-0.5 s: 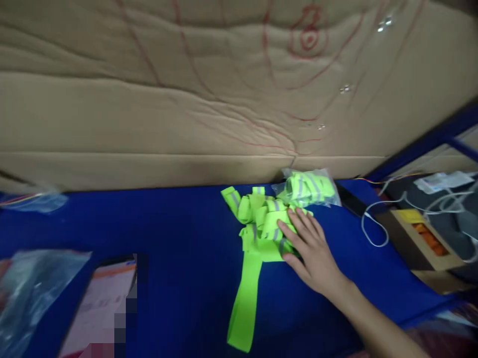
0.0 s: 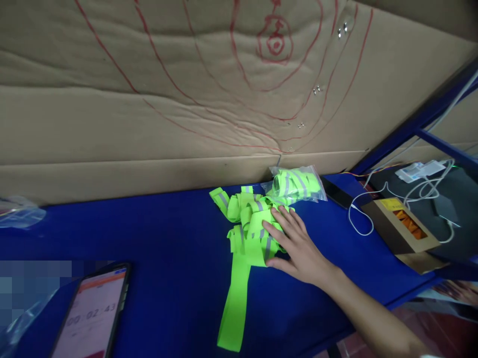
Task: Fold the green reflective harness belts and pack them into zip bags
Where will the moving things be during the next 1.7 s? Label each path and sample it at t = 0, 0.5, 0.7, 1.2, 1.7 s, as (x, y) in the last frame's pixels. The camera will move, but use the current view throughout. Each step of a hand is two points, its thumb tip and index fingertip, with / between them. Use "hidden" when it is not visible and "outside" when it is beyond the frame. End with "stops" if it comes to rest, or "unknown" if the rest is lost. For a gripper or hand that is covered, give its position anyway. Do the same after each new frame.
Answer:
bunch of loose green reflective belts: (254, 227) (243, 226) (232, 223) (227, 221) (233, 220)
right hand: (267, 260)/(263, 224) (255, 249)/(247, 223) (245, 238)/(233, 216) (254, 226)/(247, 199) (321, 184)/(320, 186)

